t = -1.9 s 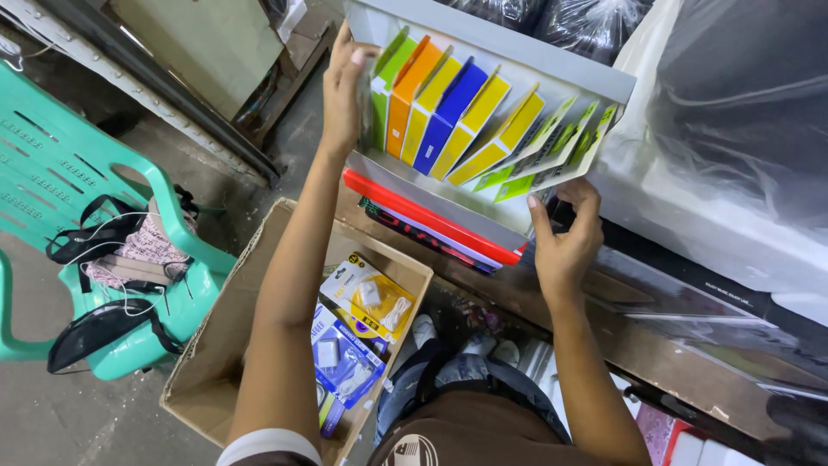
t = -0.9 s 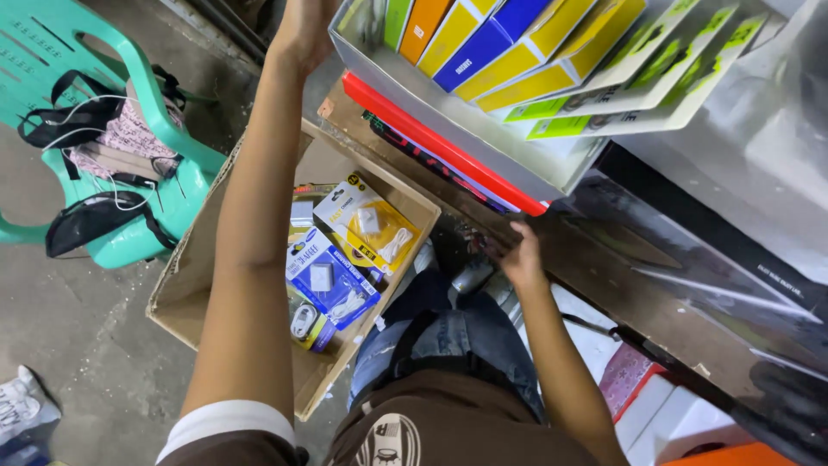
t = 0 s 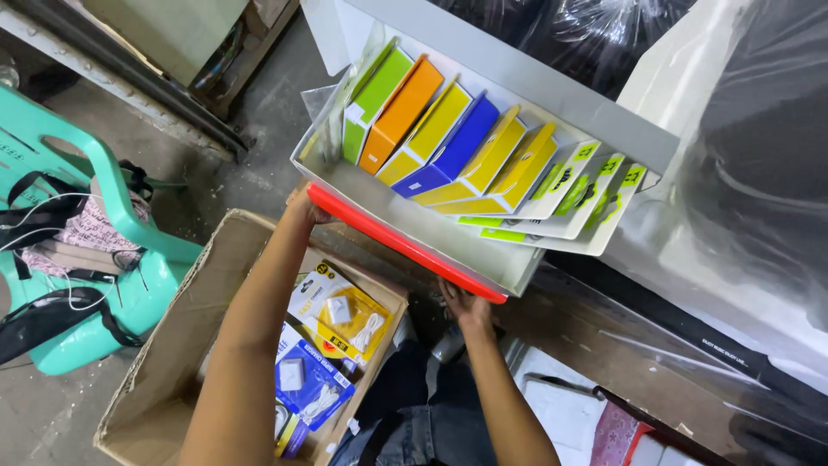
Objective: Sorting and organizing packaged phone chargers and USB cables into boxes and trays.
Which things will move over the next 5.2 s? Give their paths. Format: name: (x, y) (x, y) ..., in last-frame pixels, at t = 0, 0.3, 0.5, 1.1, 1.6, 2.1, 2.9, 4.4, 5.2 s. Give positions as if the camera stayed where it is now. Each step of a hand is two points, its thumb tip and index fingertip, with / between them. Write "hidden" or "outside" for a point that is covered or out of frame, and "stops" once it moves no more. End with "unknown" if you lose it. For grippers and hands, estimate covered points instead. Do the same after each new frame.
stack of shoeboxes with open grey box of colorful packages: (459, 175) (463, 171) (460, 172) (489, 157) (519, 136) (527, 134) (473, 180) stops
yellow and white rectangular charger pack: (342, 312) (342, 312) (342, 312) (342, 312) (342, 312) (342, 312) (342, 312) (491, 434) (649, 391)
left hand: (349, 159)/(370, 175) (343, 171)/(359, 180) (336, 171)/(352, 181) (356, 150)/(376, 164) (373, 136)/(390, 149) (378, 133)/(394, 146) (208, 269)/(217, 258) (430, 425)/(436, 416) (582, 381)/(590, 373)
right hand: (483, 272)/(462, 266) (486, 273)/(463, 268) (483, 273)/(458, 269) (504, 271)/(480, 259) (532, 257)/(502, 242) (537, 255)/(501, 246) (463, 317)/(457, 312) (565, 455)/(532, 417) (646, 418)/(648, 420)

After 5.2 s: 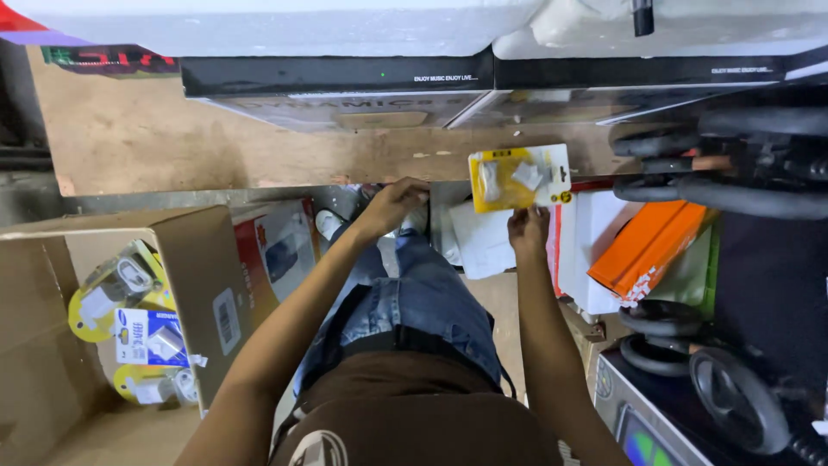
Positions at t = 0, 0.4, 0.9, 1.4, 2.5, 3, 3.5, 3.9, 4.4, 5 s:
yellow and white rectangular charger pack: (520, 177) (518, 159) (526, 191) (526, 191) (526, 191) (526, 191) (526, 191) (526, 191) (526, 191) hidden
blue and white rectangular charger pack: (153, 338) (153, 338) (153, 338) (153, 338) (199, 393) (108, 417) (260, 287) (477, 195) (514, 182) (517, 162)
left hand: (422, 200)/(428, 189) (385, 211)/(387, 201) (371, 210)/(370, 202) (218, 267)/(219, 250) (157, 387)/(147, 402) (54, 438)/(50, 434) (179, 305)/(140, 261) (413, 189)/(404, 175) (476, 180)/(483, 183) (482, 172)/(482, 175)
right hand: (533, 201)/(535, 202) (528, 179)/(528, 176) (512, 186)/(513, 192) (413, 237)/(411, 235) (177, 395)/(178, 387) (160, 389)/(135, 359) (317, 281)/(312, 276) (489, 218)/(486, 209) (520, 200)/(519, 197) (513, 190)/(513, 188)

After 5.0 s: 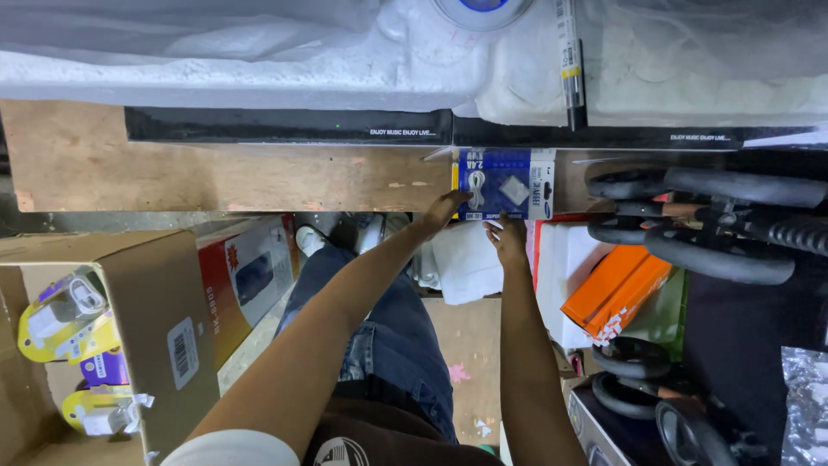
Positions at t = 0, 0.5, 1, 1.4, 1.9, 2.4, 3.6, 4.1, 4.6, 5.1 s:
blue and white rectangular charger pack: (506, 185) (543, 191) (543, 191) (543, 191) (543, 191) (543, 191) (543, 191) (543, 191) (543, 191) hidden
yellow round-top charger pack: (103, 412) (103, 412) (103, 412) (103, 412) (184, 460) outside (472, 253) (500, 230) (517, 213) (516, 209)
left hand: (470, 195)/(471, 197) (452, 212)/(453, 204) (212, 315)/(224, 291) outside outside outside (411, 268)/(413, 246) (454, 235)/(461, 224) (480, 225)/(480, 209) (479, 223)/(473, 204)
right hand: (502, 212)/(503, 210) (502, 233)/(497, 228) (354, 290)/(351, 286) (104, 438)/(101, 435) outside outside (463, 303)/(458, 291) (494, 256)/(489, 254) (510, 234)/(504, 231) (502, 232)/(501, 227)

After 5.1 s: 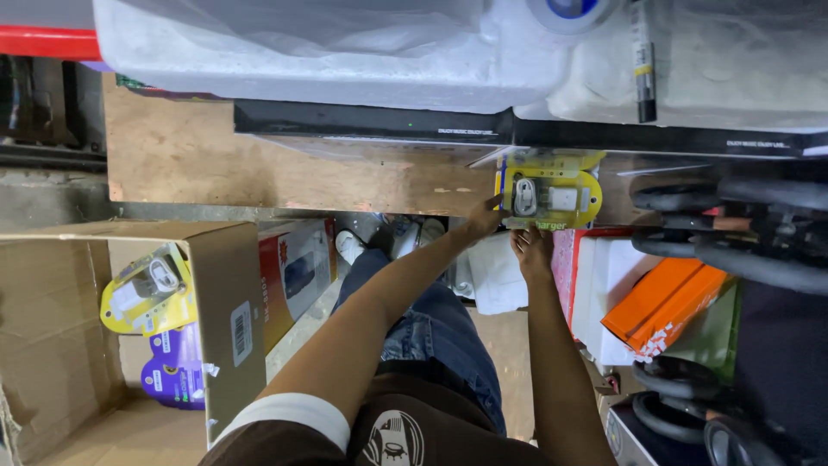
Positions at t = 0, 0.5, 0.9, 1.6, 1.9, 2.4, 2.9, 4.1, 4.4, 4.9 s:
yellow round-top charger pack: (549, 198) (556, 239) (556, 239) (556, 239) (556, 239) (556, 239) (556, 239) hidden hidden hidden
yellow round-top charger pack: (145, 290) (145, 290) (145, 290) (196, 344) (163, 358) (195, 338) (427, 275) (546, 212) (545, 251) (545, 251)
left hand: (512, 210)/(505, 192) (402, 230)/(411, 216) (193, 321)/(192, 309) (172, 372)/(171, 380) (147, 382)/(151, 385) (119, 349)/(121, 332) (388, 248)/(389, 224) (500, 214)/(496, 203) (483, 219)/(488, 206) (329, 259)/(339, 243)
right hand: (534, 221)/(533, 216) (483, 252)/(477, 250) (333, 281)/(330, 277) (191, 406)/(181, 402) (183, 402)/(174, 400) (244, 328)/(235, 294) (446, 300)/(444, 291) (546, 233)/(545, 231) (539, 241)/(539, 239) (463, 256)/(462, 258)

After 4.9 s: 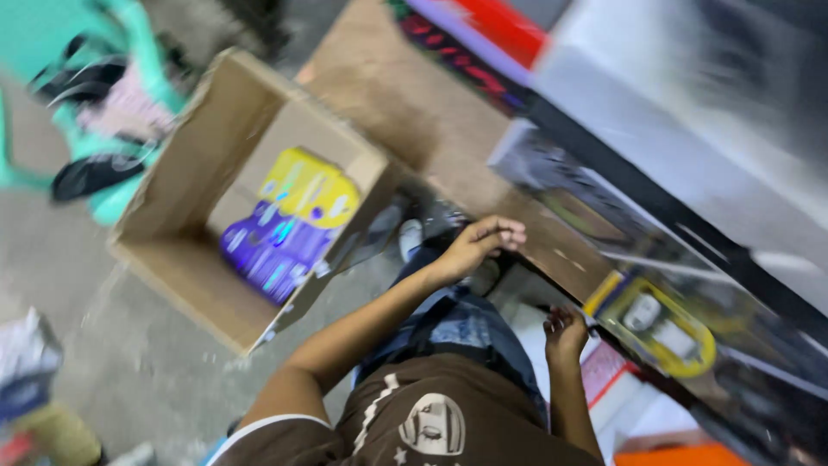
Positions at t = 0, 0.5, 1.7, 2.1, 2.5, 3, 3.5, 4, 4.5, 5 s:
yellow round-top charger pack: (310, 189) (298, 228) (268, 208) (417, 274) (526, 351) (611, 371) (632, 350) (630, 340) (625, 350) (625, 350)
left hand: (506, 237)/(520, 230) (303, 224)/(290, 209) (239, 218)/(234, 224) (328, 281)/(323, 272) (505, 341)/(531, 326) (559, 325)/(561, 323) (586, 321)/(587, 311) (583, 320)/(587, 312) (500, 271)/(516, 270) (281, 215)/(273, 199)
right hand: (574, 305)/(570, 306) (393, 229)/(393, 227) (329, 234)/(327, 221) (432, 251)/(386, 264) (562, 332)/(549, 318) (630, 397)/(648, 391) (646, 378)/(658, 378) (622, 362)/(643, 376) (544, 342)/(538, 338) (388, 241)/(395, 245)

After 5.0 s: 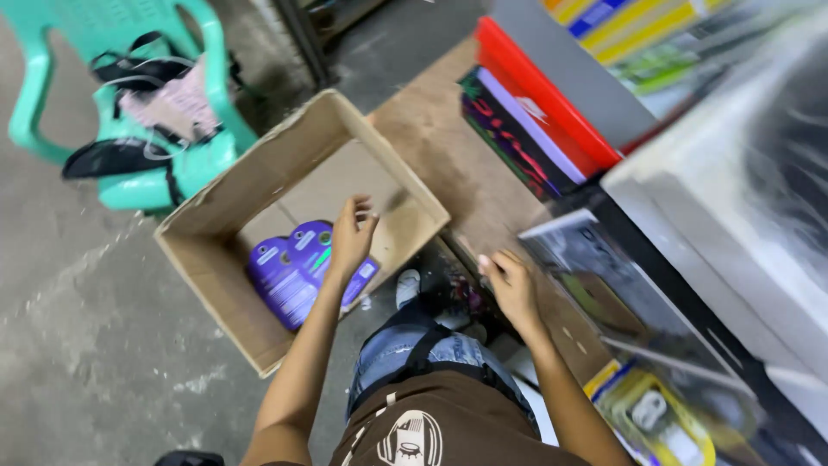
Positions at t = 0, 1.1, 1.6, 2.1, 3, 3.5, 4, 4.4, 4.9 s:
purple round-top charger pack: (326, 256) (318, 256) (367, 214) (620, 308) (659, 406) (695, 405) (700, 394) (693, 392) (712, 407)
left hand: (376, 216)/(368, 200) (321, 242)/(314, 246) (368, 185)/(376, 185) (595, 304)/(632, 268) (618, 362)/(615, 323) (644, 364)/(651, 335) (657, 360)/(666, 334) (646, 345)/(657, 326) (565, 277)/(578, 271)
right hand: (483, 262)/(485, 266) (356, 250)/(353, 219) (416, 229)/(413, 216) (605, 291)/(595, 264) (697, 463)/(689, 426) (697, 431)/(719, 439) (705, 417)/(725, 425) (701, 427)/(722, 449) (626, 366)/(633, 364)

